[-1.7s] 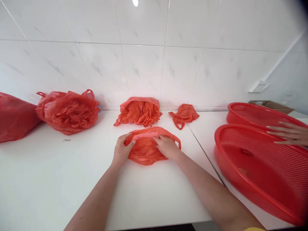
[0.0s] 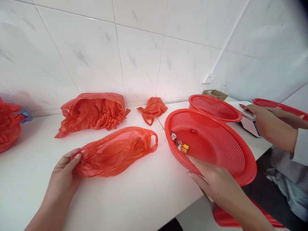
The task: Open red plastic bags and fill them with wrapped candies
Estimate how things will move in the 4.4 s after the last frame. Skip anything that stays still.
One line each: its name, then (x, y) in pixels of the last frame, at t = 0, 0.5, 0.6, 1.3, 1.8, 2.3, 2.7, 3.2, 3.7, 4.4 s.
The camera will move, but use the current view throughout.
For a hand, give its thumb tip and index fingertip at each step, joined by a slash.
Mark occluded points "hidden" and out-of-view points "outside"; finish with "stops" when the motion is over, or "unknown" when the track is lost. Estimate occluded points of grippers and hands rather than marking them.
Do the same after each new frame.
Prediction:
red plastic bag: (115, 153) (115, 154) (114, 154) (114, 155) (114, 154) (120, 153) (122, 153) (123, 152) (123, 152) (121, 154)
handful of wrapped candies: (180, 145) (180, 145) (180, 145) (176, 141) (173, 136) (182, 132) (150, 127) (118, 157) stops
small red wrapped candy: hidden hidden hidden hidden hidden (194, 158) (194, 158) (194, 158) (188, 146) (116, 149)
left hand: (84, 155)/(79, 150) (84, 154)/(80, 150) (84, 154)/(80, 150) (84, 155)/(80, 150) (85, 154)/(81, 149) (85, 155)/(84, 149) (85, 156)/(86, 147) (85, 156)/(88, 148) (87, 156)/(89, 148) (84, 157)/(86, 148)

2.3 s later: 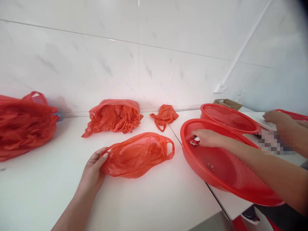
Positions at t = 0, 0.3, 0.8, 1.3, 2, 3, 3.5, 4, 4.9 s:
red plastic bag: (137, 156) (140, 155) (140, 155) (140, 155) (139, 156) (141, 152) (142, 150) (140, 158) (132, 150)
handful of wrapped candies: (195, 141) (164, 133) (133, 160) (133, 160) (133, 160) (135, 161) (134, 160) (133, 159) hidden
small red wrapped candy: (211, 167) (211, 167) (211, 167) (203, 155) (137, 151) (142, 154) (143, 156) (144, 159) hidden
left hand: (109, 154)/(107, 149) (110, 155)/(109, 147) (110, 155)/(110, 149) (111, 155)/(111, 149) (109, 156)/(109, 148) (114, 156)/(112, 144) (102, 129)/(98, 116) (117, 170)/(116, 147) (112, 134)/(115, 131)
right hand: (199, 142)/(194, 141) (167, 138)/(162, 134) (187, 140)/(191, 143) (206, 156)/(207, 156) (171, 164)/(161, 158) (164, 155)/(165, 138) (183, 144)/(186, 126) (171, 183)/(190, 158) (171, 173)/(185, 151)

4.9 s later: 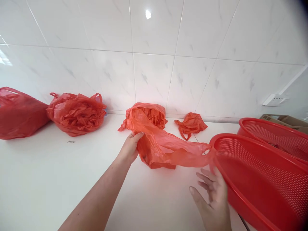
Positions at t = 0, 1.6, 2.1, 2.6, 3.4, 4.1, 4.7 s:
red plastic bag: (159, 149) (164, 165) (163, 168) (163, 166) (165, 164) (168, 156) (167, 153)
left hand: (145, 130)/(146, 129) (154, 137)/(149, 143) (161, 143)/(158, 136) (159, 143)/(160, 140) (157, 147)/(161, 147) (154, 144)/(155, 147) (163, 150)/(156, 133)
right hand: (195, 183)/(215, 166) (166, 135)/(158, 135) (159, 138)/(161, 144) (168, 136)/(164, 144) (165, 145)/(162, 142) (183, 140)/(181, 135) (181, 136)/(180, 134)

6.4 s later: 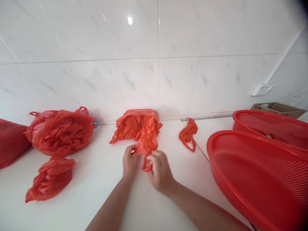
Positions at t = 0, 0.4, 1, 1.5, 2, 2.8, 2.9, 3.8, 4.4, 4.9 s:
red plastic bag: (148, 138) (154, 133) (170, 143) (149, 147) (154, 143) (157, 152) (157, 150) (151, 158) (157, 157) (153, 160)
left hand: (139, 151)/(137, 144) (138, 153)/(139, 153) (146, 158)/(146, 156) (128, 153)/(129, 152) (121, 152)/(120, 146) (139, 152)/(140, 157) unknown
right hand: (152, 165)/(148, 159) (173, 143)/(174, 139) unknown

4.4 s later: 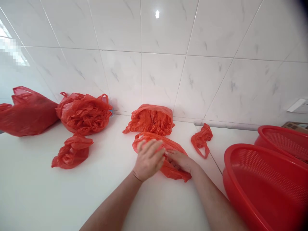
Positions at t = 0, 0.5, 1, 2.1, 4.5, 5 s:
red plastic bag: (166, 155) (163, 157) (166, 162) (164, 162) (161, 159) (158, 153)
left hand: (161, 158)/(163, 153) (164, 168)/(162, 150) (160, 154)/(161, 156) (159, 171)/(159, 155) unknown
right hand: (165, 153)/(163, 157) (172, 151)/(166, 155) (179, 142)/(176, 150) (169, 152)/(166, 146) (162, 156)/(160, 154) (162, 154)/(163, 151)

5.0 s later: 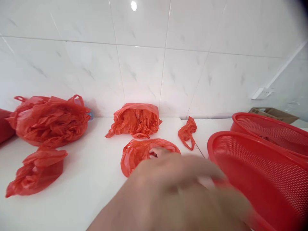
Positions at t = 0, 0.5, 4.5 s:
red plastic bag: (147, 153) (158, 160) (150, 154)

